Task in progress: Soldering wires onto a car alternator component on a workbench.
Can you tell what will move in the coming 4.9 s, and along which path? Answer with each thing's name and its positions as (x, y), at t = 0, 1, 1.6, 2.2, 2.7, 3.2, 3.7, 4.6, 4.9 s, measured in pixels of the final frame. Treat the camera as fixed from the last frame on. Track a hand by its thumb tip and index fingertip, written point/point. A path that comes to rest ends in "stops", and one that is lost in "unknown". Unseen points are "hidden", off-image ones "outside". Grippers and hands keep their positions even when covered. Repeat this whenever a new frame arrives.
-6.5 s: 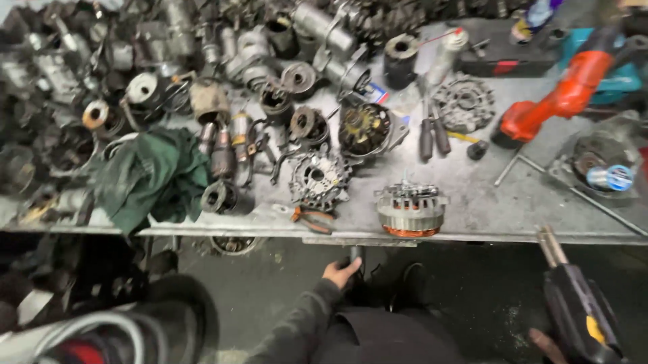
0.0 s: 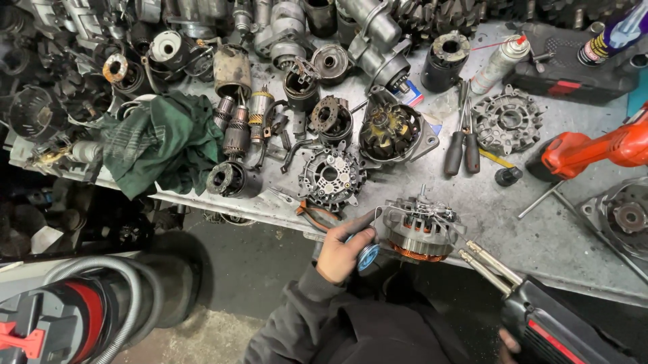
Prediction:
black soldering gun: hidden hidden (561, 326) (539, 314) (548, 315) outside outside outside outside
blue solder wire spool: (366, 256) (366, 252) (366, 257) (370, 283) (369, 270) (382, 263) (435, 285) (414, 292) (408, 280)
alternator housing with copper stator: (422, 230) (422, 230) (422, 230) (422, 230) (422, 230) (414, 219) (446, 222) (464, 246) (457, 243)
left hand: (372, 233)/(377, 214) (373, 231)/(378, 216) (379, 243)/(372, 240) (369, 256)/(374, 257) (371, 248)/(373, 242) (375, 231)/(393, 241) (434, 258)/(441, 252) (414, 264)/(419, 258) (405, 251)/(411, 252)

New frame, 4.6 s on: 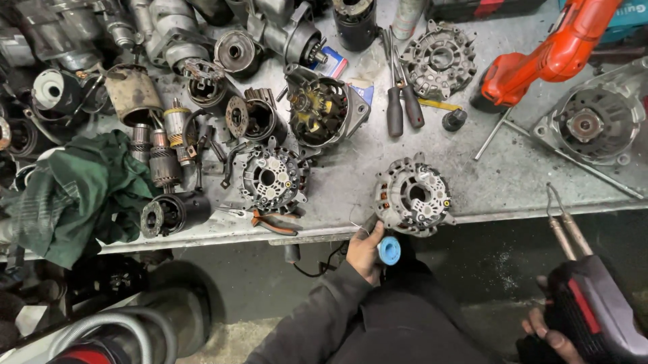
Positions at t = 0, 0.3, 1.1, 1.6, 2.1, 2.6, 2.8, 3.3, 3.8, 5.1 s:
black soldering gun: (595, 305) (590, 309) (575, 285) (550, 277) (557, 272) (558, 269) (542, 257) (533, 248) (531, 247) (528, 244)
blue solder wire spool: (388, 250) (379, 240) (373, 228) (353, 223) (336, 235) (346, 220) hidden hidden hidden hidden
alternator housing with copper stator: (413, 196) (406, 195) (403, 183) (389, 191) stops
left hand: (380, 223)/(386, 215) (368, 213)/(376, 211) (371, 192)/(362, 181) (350, 177)/(361, 186) (323, 202)/(324, 196) (343, 197)/(340, 178) (350, 196)/(354, 171) (363, 196)/(368, 171) (364, 197)/(371, 168) (365, 196)/(375, 165)
right hand: (551, 334)/(556, 279) (543, 335)/(540, 283) (540, 315)/(548, 257) (509, 313)/(509, 264) (523, 305)/(509, 255) (527, 317)/(513, 253) (517, 310)/(509, 249) (511, 300)/(500, 240) (510, 298)/(499, 241) (506, 294)/(501, 239)

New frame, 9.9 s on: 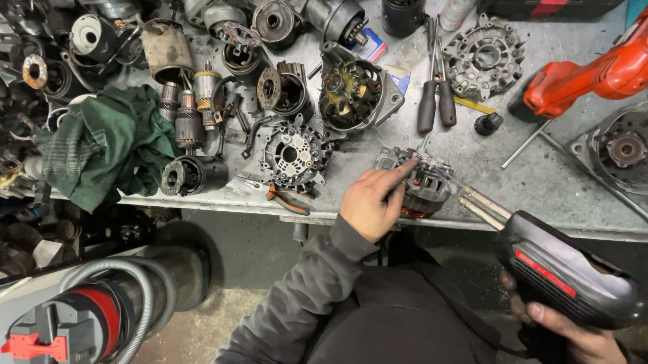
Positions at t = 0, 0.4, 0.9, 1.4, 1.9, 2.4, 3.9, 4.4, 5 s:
blue solder wire spool: hidden hidden hidden hidden hidden hidden hidden (361, 197) (375, 200)
left hand: (401, 187)/(415, 159) (400, 187)/(413, 159) (399, 187)/(412, 159) (401, 186)/(413, 160) (404, 185)/(417, 158) (405, 184)/(418, 156) (400, 179)/(407, 157) (384, 183)/(374, 175) (407, 198)/(376, 167)

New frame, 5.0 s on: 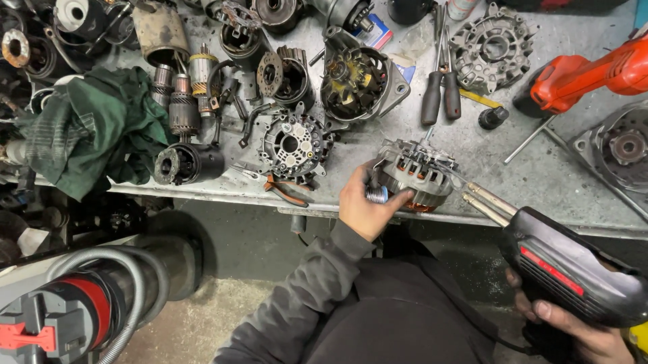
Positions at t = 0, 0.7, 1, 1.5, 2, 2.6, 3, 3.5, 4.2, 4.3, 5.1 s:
black soldering gun: (566, 263) (567, 262) (568, 261) (566, 262) (566, 262) (567, 263) (567, 263) (570, 263) (586, 263) (586, 264) (574, 259)
right hand: (532, 309)/(530, 253) (533, 306)/(528, 253) (536, 308)/(530, 253) (534, 308)/(531, 254) (531, 308)/(530, 253) (534, 308)/(533, 252) (531, 307)/(531, 253) (536, 311)/(532, 256) (559, 309)/(536, 263) (561, 309)/(536, 263) (544, 302)/(531, 261)

